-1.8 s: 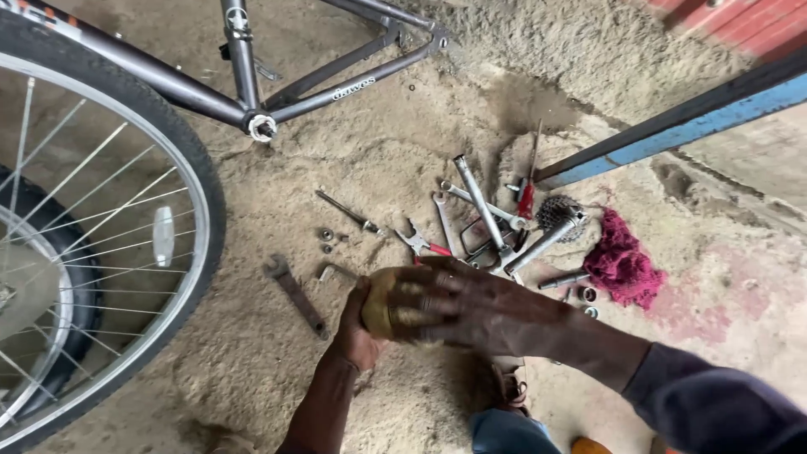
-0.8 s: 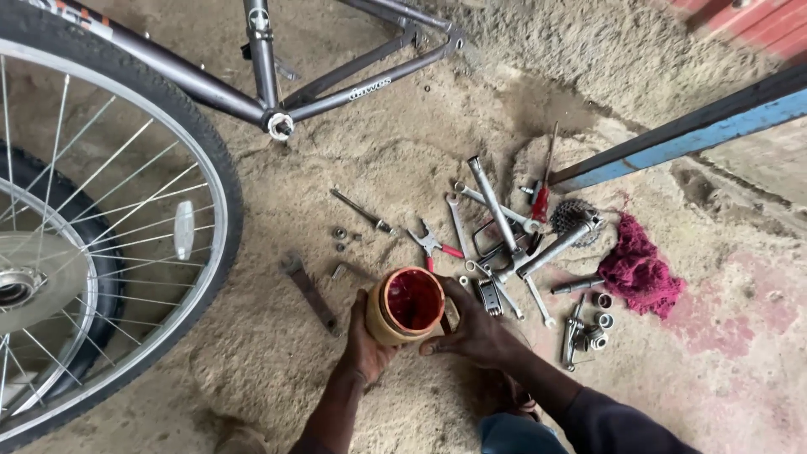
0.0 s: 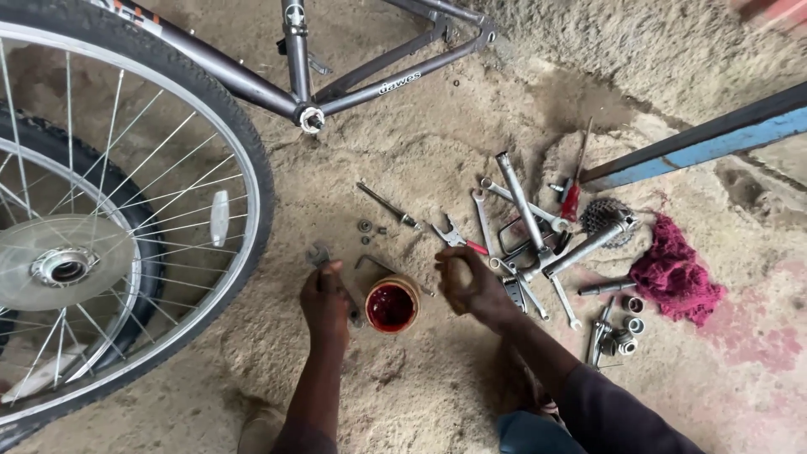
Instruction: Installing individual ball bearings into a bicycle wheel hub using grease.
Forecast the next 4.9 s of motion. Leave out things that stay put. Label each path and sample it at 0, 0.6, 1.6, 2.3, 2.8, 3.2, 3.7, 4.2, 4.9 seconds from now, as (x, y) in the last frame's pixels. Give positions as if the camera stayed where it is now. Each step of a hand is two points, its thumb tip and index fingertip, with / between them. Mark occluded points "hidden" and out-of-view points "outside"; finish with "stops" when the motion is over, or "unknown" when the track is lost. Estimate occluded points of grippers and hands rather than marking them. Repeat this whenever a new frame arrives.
tan jar of red grease: (392, 304) (392, 304) (392, 304) (374, 290) (385, 285) (406, 285) (420, 300) (422, 293) (420, 280)
round tan jar lid: (456, 279) (470, 297) (483, 278) (431, 259) stops
red-handled pliers: (455, 241) (455, 241) (455, 241) (453, 238) (469, 227) stops
left hand: (333, 269)/(344, 264) (432, 262)/(465, 251) (411, 307)/(380, 238) (412, 310)/(365, 270) (413, 305)/(366, 266) (436, 298)/(377, 266) (427, 330)/(418, 268) (446, 333)/(420, 262) (443, 317)/(405, 255)
right hand: (444, 289)/(439, 255) (478, 260)/(452, 266) (493, 259)/(479, 251) (443, 287)/(463, 252) (472, 272)/(482, 254) (395, 330)/(411, 271) (438, 336)/(415, 286) (428, 327)/(425, 279) (403, 323)/(426, 275)

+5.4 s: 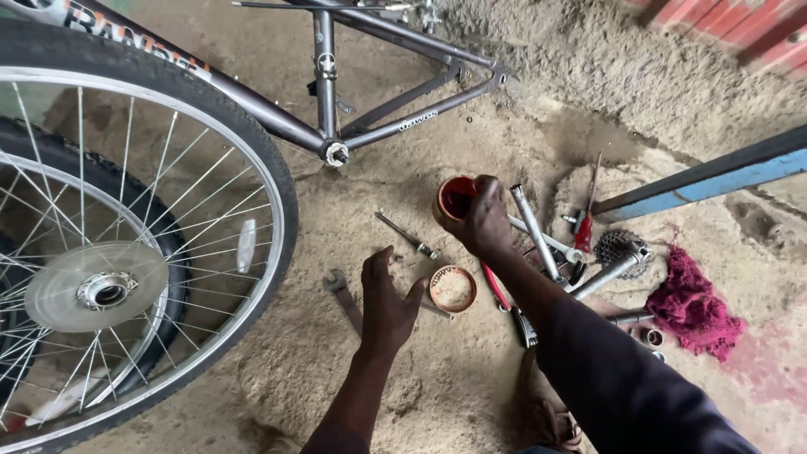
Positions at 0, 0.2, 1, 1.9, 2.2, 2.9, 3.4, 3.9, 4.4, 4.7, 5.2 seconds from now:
bicycle wheel with plastic spoke guard: (107, 290) (107, 290) (225, 216) (47, 74) outside (37, 124) (147, 139) (167, 146) (141, 128) (107, 126) (112, 162)
left hand: (427, 281)/(393, 247) (418, 271)/(384, 241) (177, 204)/(146, 170) (1, 91)/outside (102, 236)/outside (129, 198)/(19, 233) (169, 196)/(76, 228) (177, 195)/(84, 227) (153, 177)/(71, 218) (126, 188)/(37, 230) (95, 216)/outside
right hand: (437, 214)/(477, 185) (440, 212)/(479, 181) (434, 319)/(515, 227) (169, 252)/(238, 201) (253, 222)/(272, 175) (13, 350)/outside (80, 323)/(56, 160) (75, 324)/(56, 187) (73, 288)/(61, 177) (88, 252)/(78, 143) (181, 232)/(67, 19)

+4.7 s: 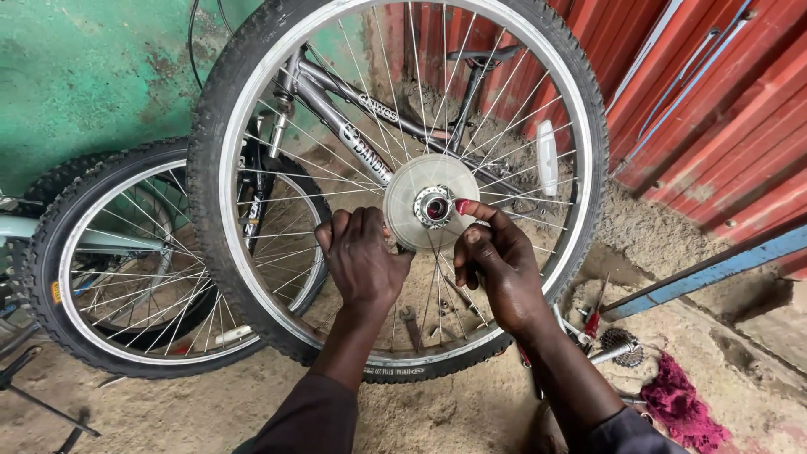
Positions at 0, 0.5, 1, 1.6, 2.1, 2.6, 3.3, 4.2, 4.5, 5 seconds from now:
bicycle wheel with plastic spoke guard: (435, 207) (433, 218) (437, 214) (405, 229) (426, 218) (420, 215) (428, 222) (434, 238) (425, 231) (421, 244)
left hand: (409, 232)/(384, 237) (394, 240)/(377, 225) (373, 221)/(348, 164) (414, 268)/(386, 264) (384, 239)/(375, 237) (381, 242)/(370, 235) (388, 245)/(375, 236) (392, 257)/(381, 239) (367, 238)/(356, 187) (434, 295)/(391, 279)
right hand: (475, 234)/(465, 208) (463, 245)/(498, 183) (479, 239)/(513, 207) (461, 217)/(473, 212) (426, 263)/(433, 213) (424, 271)/(431, 222) (416, 278)/(428, 228) (452, 265)/(488, 195) (465, 248)/(491, 227) (477, 223)/(483, 238)

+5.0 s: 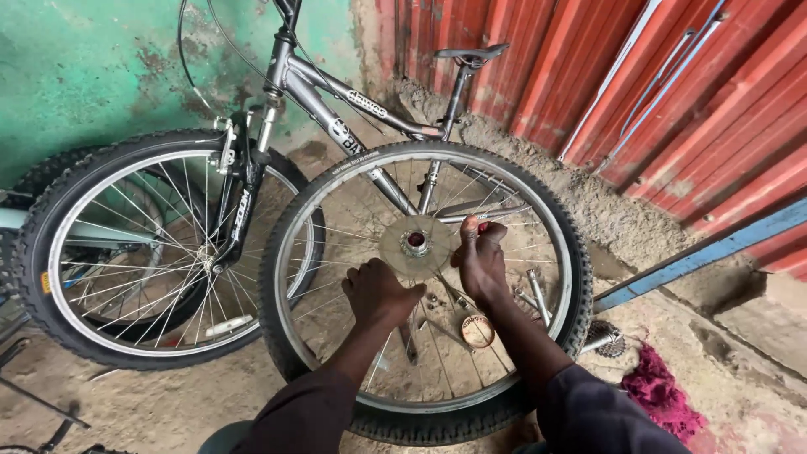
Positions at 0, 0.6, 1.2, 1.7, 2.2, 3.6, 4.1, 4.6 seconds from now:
bicycle wheel with plastic spoke guard: (415, 241) (410, 221) (416, 232) (417, 232) (411, 238) (418, 231) (420, 229) (429, 236)
left hand: (428, 291)/(384, 276) (376, 249)/(365, 239) (379, 250)/(368, 241) (380, 251)/(368, 239) (367, 249)/(363, 236) (400, 265)/(380, 257) (376, 262)/(368, 250) (380, 263)/(372, 252)
right hand: (470, 219)/(476, 234) (420, 255)/(440, 216) (417, 267)/(423, 230) (416, 269)/(420, 234) (427, 272)/(438, 241) (452, 251)/(464, 250) (424, 280)/(433, 230) (422, 278)/(429, 239)

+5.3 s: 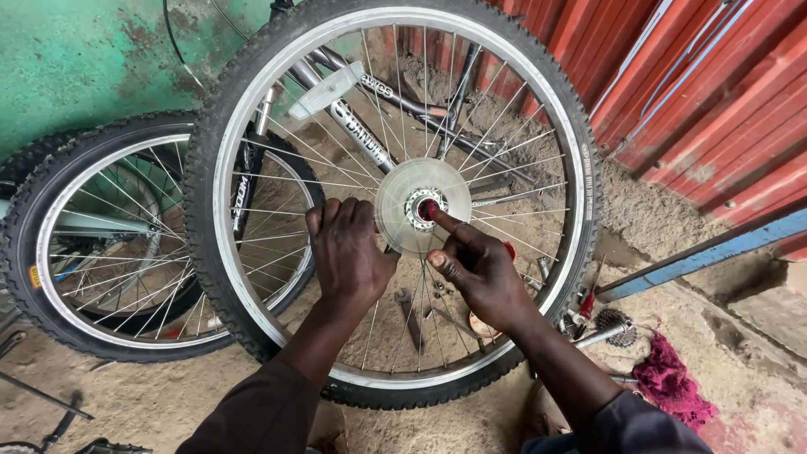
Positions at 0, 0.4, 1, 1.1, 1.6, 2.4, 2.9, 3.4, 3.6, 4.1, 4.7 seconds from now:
bicycle wheel with plastic spoke guard: (426, 209) (426, 208) (424, 205) (425, 205) (410, 198) (464, 169) (429, 166) (476, 165) (457, 176) (417, 204) (411, 201)
left hand: (379, 243)/(372, 234) (384, 238)/(372, 232) (383, 240)/(371, 232) (384, 240)/(372, 231) (381, 243)/(366, 224) (435, 201)/(419, 207) (427, 206)/(444, 217) (112, 202)/(105, 200) (388, 216)/(358, 194) (433, 248)/(405, 251) (412, 236)/(385, 237)
right hand: (431, 262)/(428, 238) (433, 257)/(423, 212) (439, 248)/(436, 205) (435, 248)/(433, 204) (515, 214)/(495, 181) (518, 198)/(563, 176) (441, 225)/(509, 179) (488, 213)/(542, 187) (476, 214)/(528, 191) (454, 240)/(478, 203) (438, 260)/(435, 217)

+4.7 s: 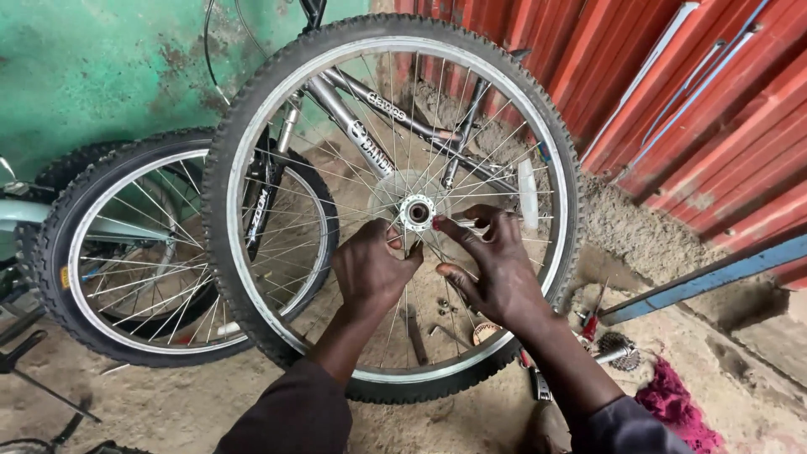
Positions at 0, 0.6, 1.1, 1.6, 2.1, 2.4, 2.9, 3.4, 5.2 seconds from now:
bicycle wheel with plastic spoke guard: (417, 212) (423, 214) (427, 230) (426, 228) (431, 230) (428, 230) (430, 230) (426, 228) (426, 250)
left hand: (417, 245)/(392, 246) (427, 247)/(392, 244) (417, 256)/(392, 254) (420, 252)/(389, 248) (392, 250)/(396, 246) (422, 252)/(394, 251) (394, 250)/(394, 251) (421, 246)/(393, 250) (406, 274)/(391, 267)
right hand: (442, 266)/(440, 226) (422, 273)/(423, 216) (419, 281)/(427, 242) (422, 270)/(432, 223) (423, 270)/(431, 232) (428, 264)/(435, 236) (416, 270)/(432, 233) (433, 260)/(432, 231) (451, 290)/(439, 252)

